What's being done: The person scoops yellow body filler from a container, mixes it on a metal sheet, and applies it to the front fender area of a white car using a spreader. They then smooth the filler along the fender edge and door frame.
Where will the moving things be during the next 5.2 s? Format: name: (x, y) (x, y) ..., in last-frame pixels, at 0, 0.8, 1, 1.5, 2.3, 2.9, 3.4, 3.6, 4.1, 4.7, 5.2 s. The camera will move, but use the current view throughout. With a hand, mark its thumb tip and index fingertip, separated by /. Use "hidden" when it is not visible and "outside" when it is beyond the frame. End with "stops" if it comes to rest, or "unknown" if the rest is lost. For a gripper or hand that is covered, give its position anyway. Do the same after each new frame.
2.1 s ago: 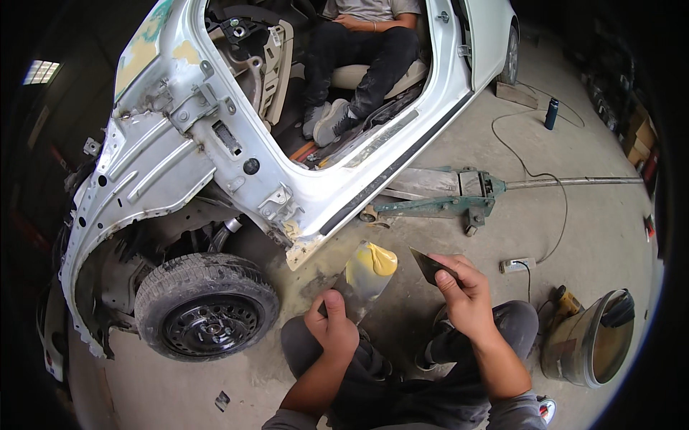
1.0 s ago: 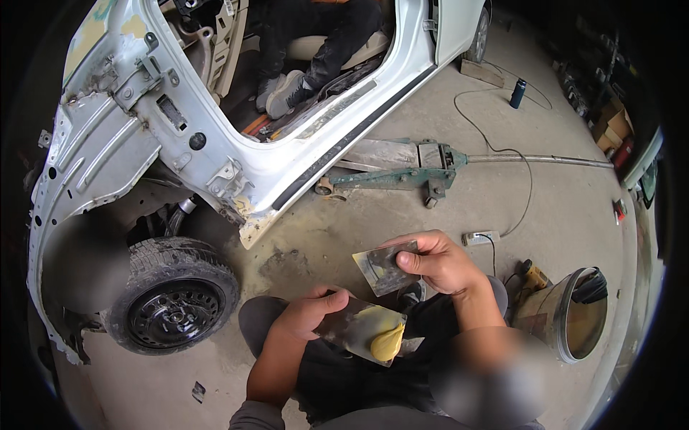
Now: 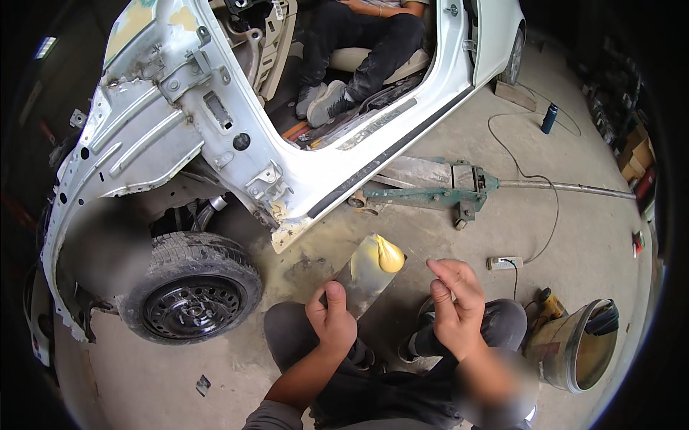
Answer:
metal mixing sheet with yellow filler: (366, 275) (367, 285) (359, 279) (358, 282) (374, 248) (365, 261) (366, 270) (371, 259) (361, 284) (373, 259) (370, 281)
dark metal spreader: (439, 278) (422, 280) (424, 271) (433, 258) (407, 275) (428, 256) (413, 261) (386, 286) (418, 267) (382, 290) (427, 256)
left hand: (331, 284)/(348, 279) (326, 285)/(346, 286) (336, 294)/(343, 282) (327, 306)/(331, 285) (354, 276)/(350, 254) (338, 276)/(345, 260) (341, 296)/(341, 274) (353, 301)/(349, 278) (312, 291)/(330, 277) (352, 298)/(352, 275) (321, 287)/(340, 272)
right hand: (431, 283)/(426, 265) (422, 281)/(414, 263) (425, 276)/(420, 258) (443, 263)/(433, 240) (423, 276)/(418, 257) (427, 270)/(423, 250) (409, 281)/(406, 263) (386, 302)/(380, 283) (435, 264)/(415, 241) (384, 313)/(378, 289) (439, 257)/(424, 234)

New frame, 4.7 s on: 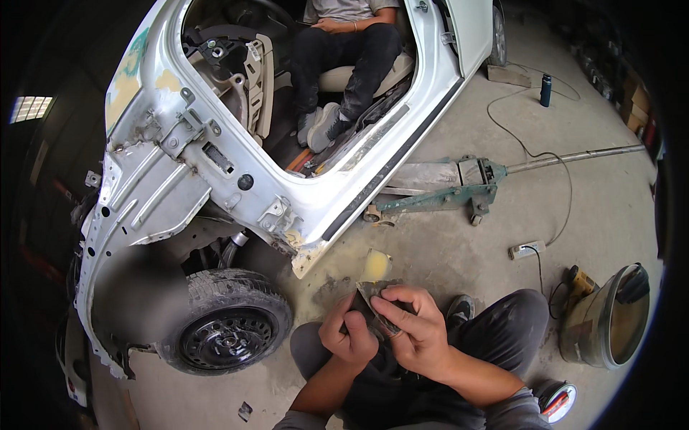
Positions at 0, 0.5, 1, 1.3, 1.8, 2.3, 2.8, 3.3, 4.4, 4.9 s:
metal mixing sheet with yellow filler: (372, 274) (374, 295) (367, 275) (359, 295) (407, 310) (405, 300) (417, 314) (381, 291) (373, 289) (368, 274)
dark metal spreader: (383, 302) (419, 264) (378, 303) (430, 250) (446, 275) (444, 307) (433, 273) (429, 277) (417, 279) (377, 309)
left hand: (355, 312)/(357, 292) (328, 306)/(346, 290) (340, 312)/(348, 290) (318, 314)/(334, 295) (364, 298)/(389, 284) (362, 289)/(394, 278) (382, 291)/(400, 298) (340, 295)/(360, 291) (333, 293)/(355, 293) (341, 304)/(347, 286)
right hand: (391, 323)/(377, 302) (430, 264)/(413, 244) (387, 321)/(374, 305) (441, 257)/(427, 237) (444, 242)/(426, 246) (424, 274)/(408, 279) (435, 258)/(426, 254) (435, 280)/(430, 266) (420, 280)/(411, 266) (394, 317)/(380, 301)

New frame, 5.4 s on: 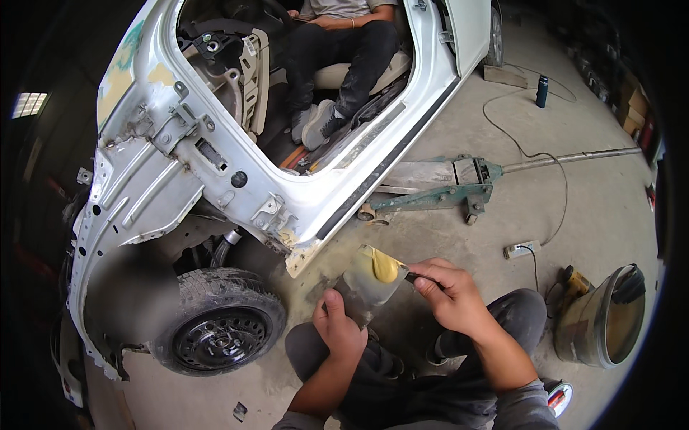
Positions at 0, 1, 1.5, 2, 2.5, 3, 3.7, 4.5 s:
metal mixing sheet with yellow filler: (367, 284) (367, 284) (355, 280) (361, 283) (360, 279) (366, 283) (378, 293) (358, 289)
dark metal spreader: (415, 274) (421, 270) (387, 302) (422, 269) (379, 307) (425, 267) (427, 258) (427, 268)
left hand: (326, 290)/(348, 287) (326, 301)/(344, 284) (328, 313)/(338, 292) (328, 302)/(340, 285) (336, 305)/(342, 284) (326, 297)/(343, 287) (329, 299)/(349, 297) (325, 313)/(336, 291)
right hand: (420, 280)/(410, 264) (429, 279)/(418, 263) (403, 309)/(392, 289) (426, 277)/(416, 262) (397, 311)/(385, 295) (427, 277)/(417, 262) (445, 257)/(423, 240) (434, 271)/(420, 254)

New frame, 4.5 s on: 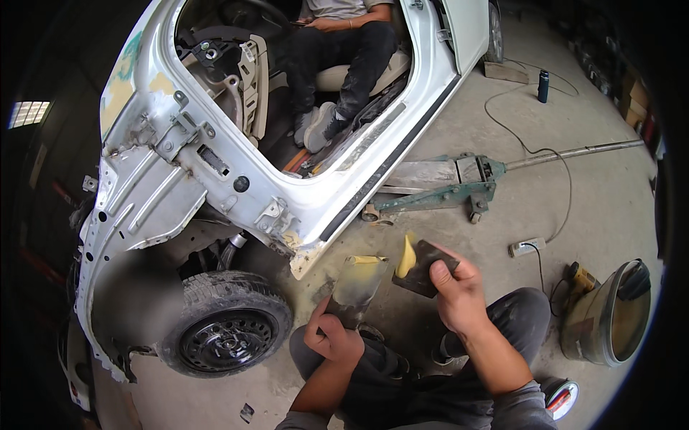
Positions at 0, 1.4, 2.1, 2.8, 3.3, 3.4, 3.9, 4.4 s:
metal mixing sheet with yellow filler: (356, 289) (367, 288) (399, 340) (377, 288) (375, 295) (377, 294) (370, 276) (378, 296)
dark metal spreader: (424, 268) (416, 277) (445, 300) (405, 281) (435, 239) (419, 266) (384, 295) (423, 259)
left hand: (324, 313)/(335, 291) (331, 295)/(347, 283) (379, 307)/(395, 313) (348, 302)/(361, 287) (325, 308)/(343, 298) (328, 299)/(350, 300) (350, 314)/(357, 297) (329, 304)/(348, 296)
right hand: (431, 271)/(417, 254) (421, 279)/(410, 269) (455, 299)/(437, 294) (424, 304)/(399, 280) (459, 243)/(437, 222) (434, 265)/(415, 247) (390, 309)/(379, 290) (440, 260)/(418, 239)

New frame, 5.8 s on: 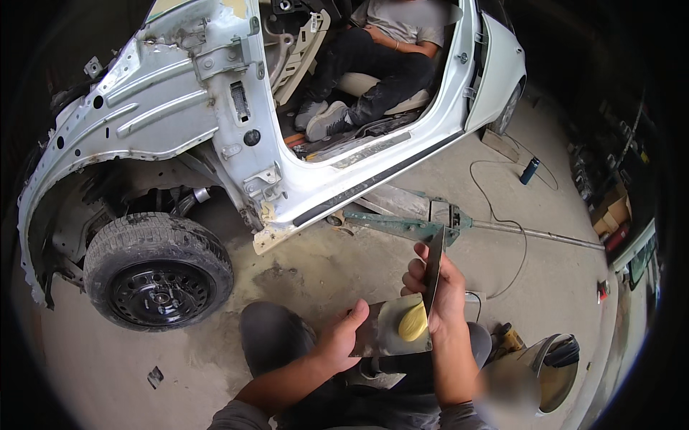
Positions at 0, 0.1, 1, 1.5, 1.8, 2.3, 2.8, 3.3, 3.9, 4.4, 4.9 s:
metal mixing sheet with yellow filler: (391, 327) (398, 331) (339, 272) (373, 195) (349, 93) outside outside (121, 6) (116, 22) (115, 26) (100, 50)
dark metal spreader: (435, 269) (417, 272) (381, 279) (385, 143) (378, 33) outside outside outside outside outside outside
left hand: (357, 299)/(382, 302) (364, 304)/(391, 307) (300, 254)/(331, 252) (343, 176)/(361, 187) (310, 72)/(330, 98) outside outside (97, 8)/(111, 17) (94, 24)/(107, 31) (93, 31)/(105, 34) (79, 48)/(92, 58)
right hand: (437, 253)/(417, 253) (422, 257)/(403, 256) (360, 255)/(345, 250) (365, 247)/(356, 250) (392, 206)/(376, 212) outside unknown

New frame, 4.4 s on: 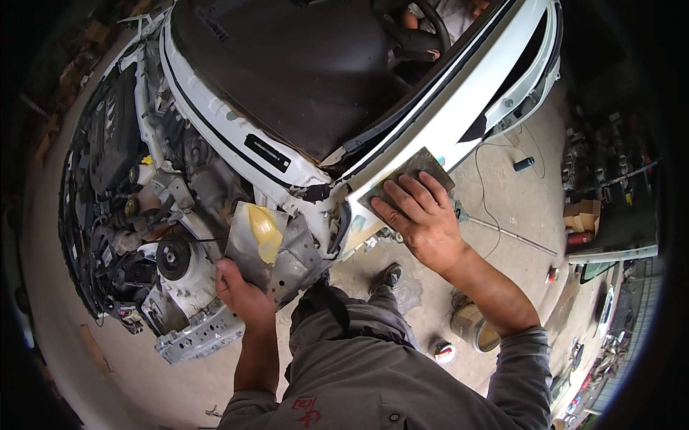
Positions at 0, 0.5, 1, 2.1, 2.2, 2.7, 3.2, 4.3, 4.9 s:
metal mixing sheet with yellow filler: (255, 244) (238, 259) (260, 250) (265, 241) (266, 241) (265, 244) (264, 243) (275, 243) (276, 244)
dark metal spreader: (406, 187) (408, 199) (412, 203) (411, 219) (413, 209) (398, 187) (408, 217) (421, 203) (418, 175)
left hand: (215, 260)/(239, 251) (202, 277)/(216, 258) (222, 267)/(243, 255) (226, 257)/(250, 248) (228, 257)/(252, 247) (228, 258)/(248, 247) (226, 257)/(246, 245) (238, 255)/(256, 244) (239, 258)/(256, 246)
right hand: (403, 222)/(383, 200) (408, 229)/(385, 213) (408, 239)/(387, 216) (406, 247)/(387, 229) (405, 243)/(386, 221) (394, 223)/(375, 198) (406, 246)/(387, 229) (416, 224)/(402, 213) (415, 211)/(394, 188)

